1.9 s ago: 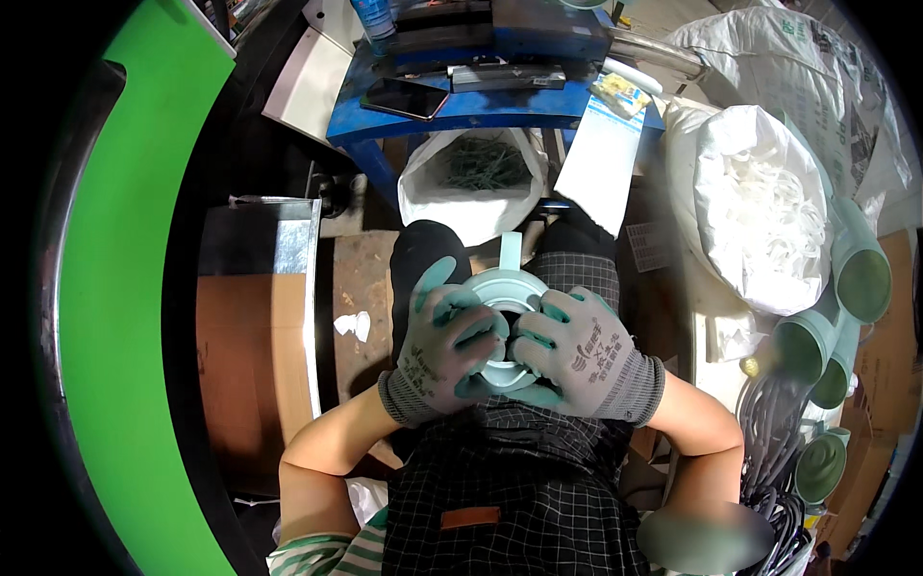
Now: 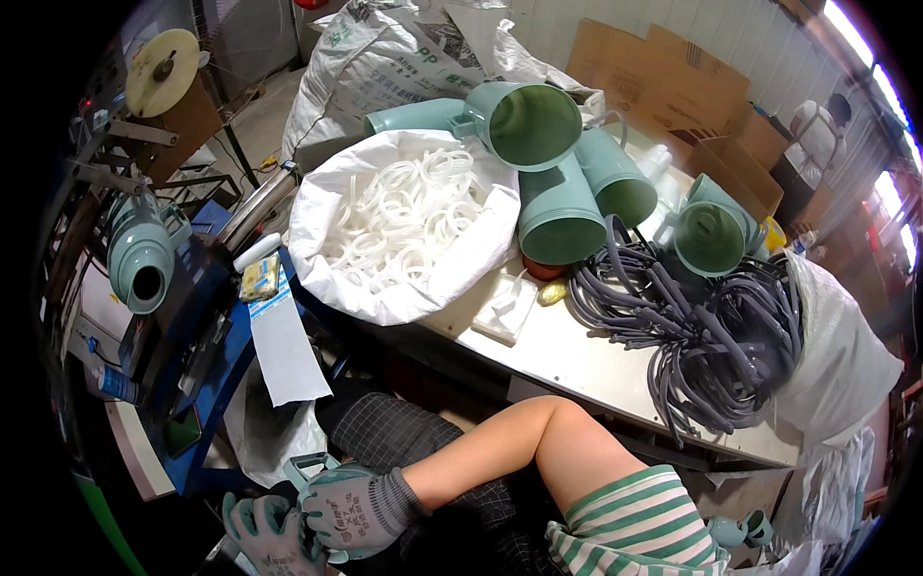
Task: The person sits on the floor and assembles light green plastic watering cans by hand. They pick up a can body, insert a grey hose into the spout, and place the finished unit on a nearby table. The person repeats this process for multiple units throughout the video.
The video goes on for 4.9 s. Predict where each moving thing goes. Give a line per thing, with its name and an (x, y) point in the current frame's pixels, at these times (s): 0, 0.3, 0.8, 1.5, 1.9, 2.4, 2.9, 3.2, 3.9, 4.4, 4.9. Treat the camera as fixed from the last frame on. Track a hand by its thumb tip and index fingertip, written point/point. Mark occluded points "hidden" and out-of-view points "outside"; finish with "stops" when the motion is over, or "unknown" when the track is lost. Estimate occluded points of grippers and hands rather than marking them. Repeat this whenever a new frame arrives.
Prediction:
light green plastic flask body: (320, 497) (331, 504) (353, 509) stops
strip of blue and white labels: (284, 338) (284, 338) (284, 338) (289, 371) (292, 377) (281, 347) (296, 331) (292, 327) (295, 330) (300, 322) (292, 347)
left hand: (320, 533)/(294, 516) (322, 530)/(309, 514) (276, 361)/(281, 362) (314, 408)/(314, 425) (346, 470)/(338, 477) (316, 415)/(310, 418) (308, 401)/(297, 402) (319, 407)/(303, 403) (318, 405)/(295, 391) (314, 396)/(304, 396) (309, 534)/(294, 507)
right hand: (346, 553)/(337, 536) (357, 547)/(343, 534) (258, 302)/(267, 260) (255, 294)/(268, 253) (261, 277)/(272, 241) (284, 366)/(288, 352) (253, 261)/(259, 235) (265, 232)/(276, 214) (262, 237)/(262, 228) (257, 235)/(261, 211) (397, 503)/(346, 435)

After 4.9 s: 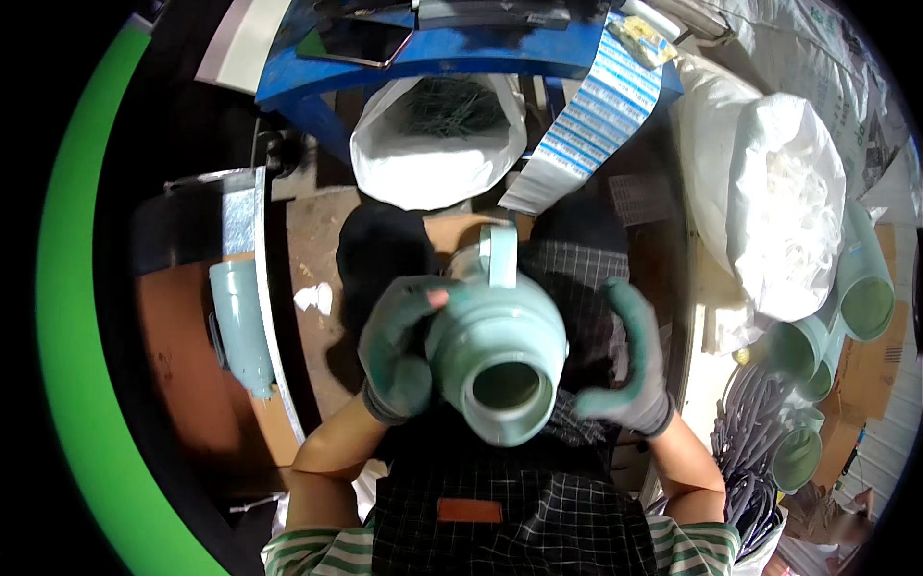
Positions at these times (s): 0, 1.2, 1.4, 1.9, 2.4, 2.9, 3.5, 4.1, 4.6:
light green plastic flask body: (496, 338) (525, 354) (527, 357) (532, 357) (546, 296) (494, 291) (509, 328) (837, 192) hidden
light green plastic flask body: outside outside outside outside outside outside outside hidden (488, 421)
small blue and white sticker: hidden hidden hidden hidden (594, 96) (417, 273) (490, 195) hidden hidden
left hand: (443, 333)/(448, 273) (597, 102)/(591, 75) (590, 75)/(584, 53) (588, 72)/(579, 55) (561, 113)/(563, 87) (394, 285)/(403, 280) (391, 268)/(359, 220) (636, 11)/outside (482, 420)/(466, 415)
right hand: (569, 391)/(614, 286) (617, 454)/(653, 361) (613, 458)/(637, 363) (612, 457)/(632, 356) (643, 442)/(652, 335) (553, 430)/(615, 348) (606, 444)/(616, 336) (796, 375)/(821, 318) outside

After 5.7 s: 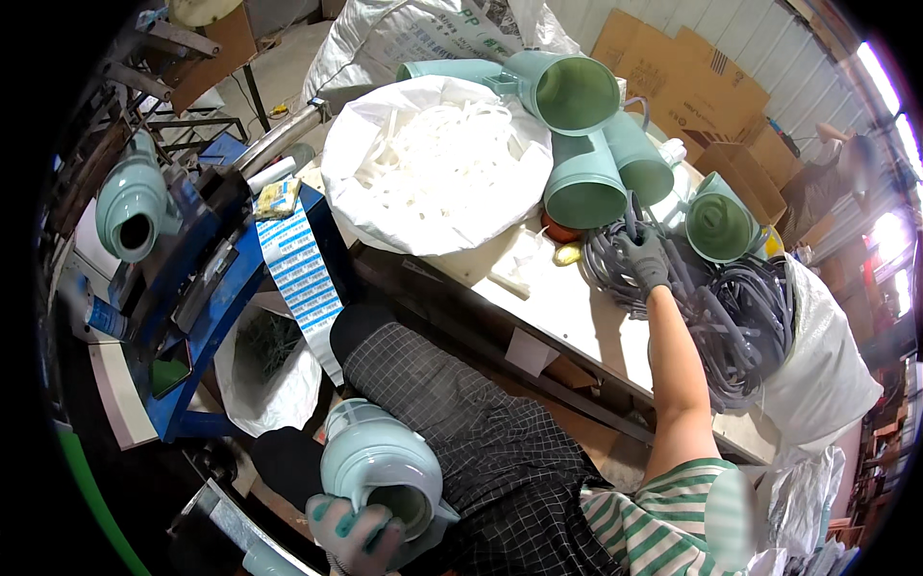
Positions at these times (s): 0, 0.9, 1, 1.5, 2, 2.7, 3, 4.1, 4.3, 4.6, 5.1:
light green plastic flask body: (379, 468) (373, 450) (365, 465) (395, 472) (411, 469) (391, 470) (367, 511) (348, 485) (529, 180) (731, 174) hidden
grey curved plastic handle: (632, 216) (244, 406) (198, 407) (251, 357) (319, 340) (292, 297) (259, 374) (140, 482) hidden hidden hidden
left hand: (418, 524)/(391, 523) (219, 495)/(199, 468) (208, 508)/(193, 480) (257, 418)/(279, 421) (277, 426)/(289, 404) (239, 411)/(275, 447) (263, 537)/(228, 498) (235, 570)/(185, 513) (246, 539)/(186, 454) (274, 488)/(258, 439) (315, 479)/(283, 464)
right hand: (633, 231)/(648, 225) (390, 565)/(328, 522) (400, 548)/(332, 494) (480, 501)/(408, 417) (451, 543)/(398, 503) (447, 500)/(356, 386) (336, 402)/(299, 361) (443, 351)/(413, 358) (641, 292)/(650, 253) (686, 162)/(696, 169) (523, 265)/(543, 233)

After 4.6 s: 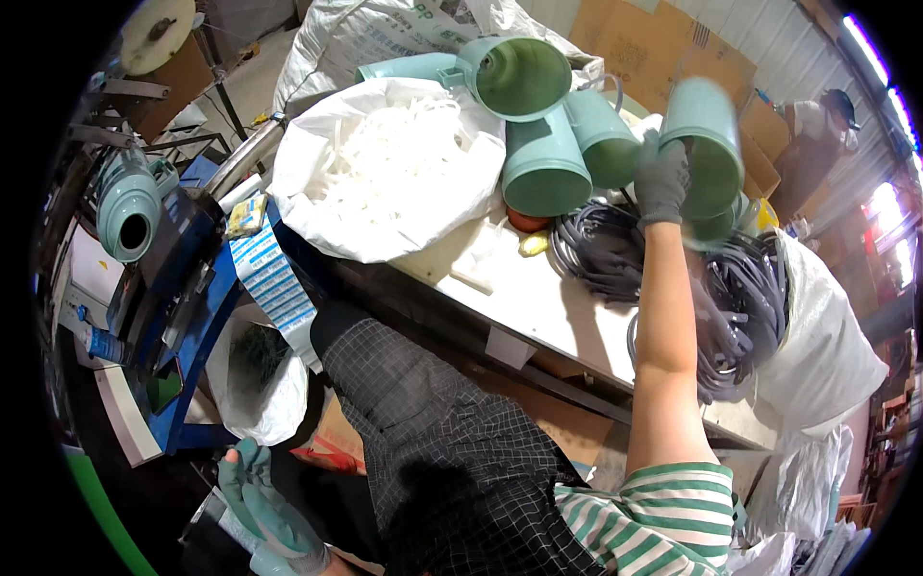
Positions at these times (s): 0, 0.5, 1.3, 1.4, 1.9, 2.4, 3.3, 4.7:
light green plastic flask body: (702, 144) hidden hidden hidden hidden hidden hidden (663, 143)
light green plastic flask body: outside outside (308, 575) (306, 573) (213, 536) (295, 500) (251, 522) (260, 470)
left hand: (244, 491)/(230, 448) (289, 483)/(260, 470) outside outside (283, 544)/(249, 544) (335, 468)/(286, 442) (337, 478)/(313, 468) (368, 490)/(289, 455)
right hand: (649, 135)/(664, 142) (473, 263)/(490, 228) (383, 486)/(363, 471) (377, 489)/(358, 473) (305, 446)/(293, 430) (375, 417)/(359, 374) (319, 472)/(286, 445) (351, 253)/(350, 247)

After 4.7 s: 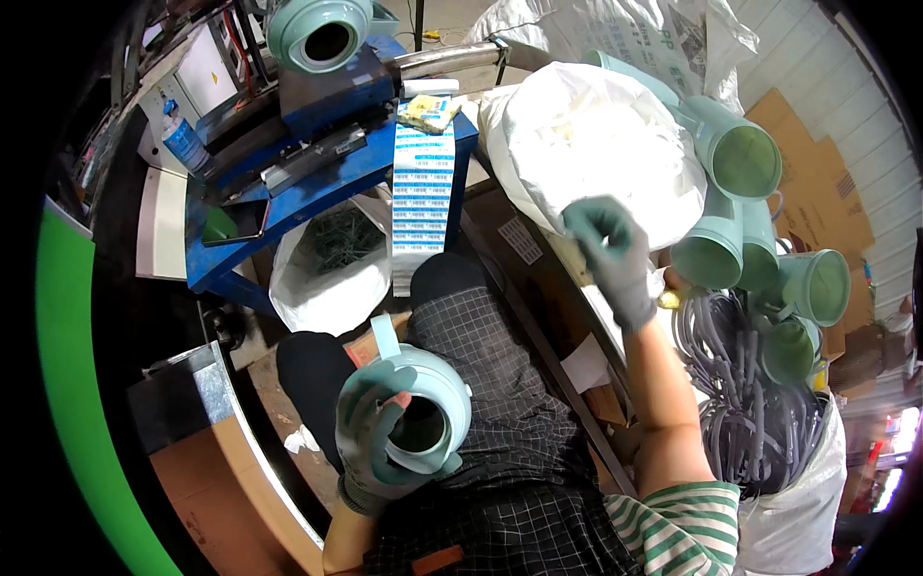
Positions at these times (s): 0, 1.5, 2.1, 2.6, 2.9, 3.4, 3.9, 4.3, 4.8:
light green plastic flask body: (411, 408) (364, 381) (382, 380) (451, 375) (441, 390) (458, 387) (412, 353) (382, 377) (381, 379)
small blue and white sticker: hidden hidden hidden hidden hidden hidden (326, 311) (321, 376) (341, 363)
left hand: (467, 455)/(408, 387) (395, 414)/(362, 370) (375, 406)/(357, 385) (525, 429)/(510, 375) (428, 193)/(419, 174) (409, 169)/(407, 160) (314, 320)/(309, 314) (313, 390)/(311, 387) (313, 397)/(278, 384)
right hand: (569, 222)/(568, 215) (420, 423)/(404, 404) (429, 428)/(413, 410) (586, 404)/(576, 345) (564, 432)/(548, 352) (571, 445)/(544, 365) (523, 445)/(533, 356) (506, 448)/(512, 373) (505, 445)/(509, 376)

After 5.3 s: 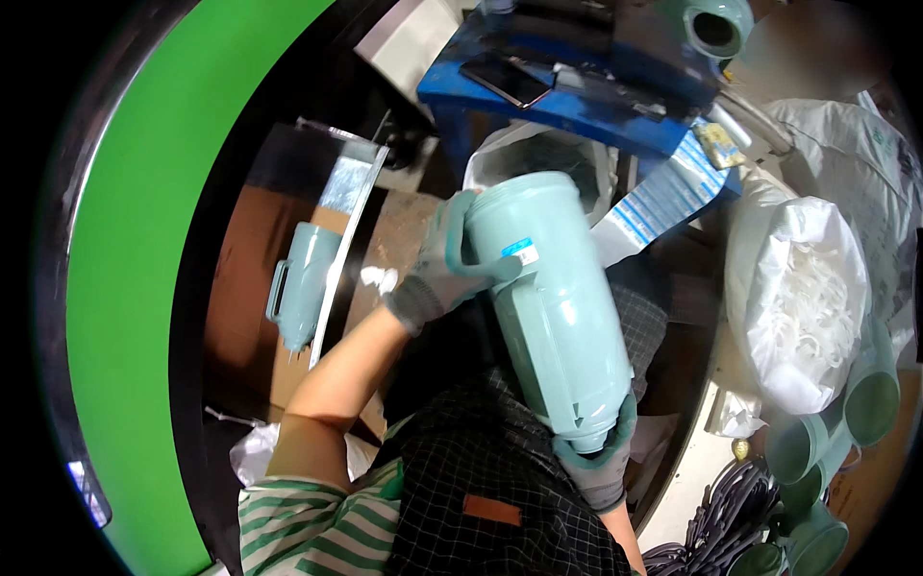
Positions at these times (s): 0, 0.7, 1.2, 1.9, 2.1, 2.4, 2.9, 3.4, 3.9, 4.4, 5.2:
light green plastic flask body: (710, 23) outside (524, 318) (538, 347) (550, 350) (576, 392) (570, 385) (575, 372) (529, 357) (579, 398) (557, 400)
light green plastic flask body: (551, 307) (842, 266) (757, 69) (748, 30) stops
grey curved plastic handle: hidden hidden hidden hidden hidden (754, 481) (794, 491) (851, 440) (529, 104) (581, 206) (604, 191)
left hand: (498, 272)/(482, 196) (680, 90)/(685, 38) (516, 358)/(496, 335) (488, 392)/(484, 370) (486, 373)/(490, 351) (496, 414)/(505, 403) (498, 423)/(516, 416) (498, 358)/(512, 280) (427, 167)/(441, 191) (539, 218)/(551, 252) (542, 228)/(546, 271)
right hand: (558, 440)/(627, 396) (800, 450)/(818, 407) (815, 180)/(801, 152) (678, 192)/(661, 172) (700, 370)/(706, 358) (753, 481)/(755, 487) (766, 527)/(763, 524) (782, 518)/(786, 509) (506, 432)/(538, 375) (579, 495)/(680, 404) (569, 434)/(612, 390)

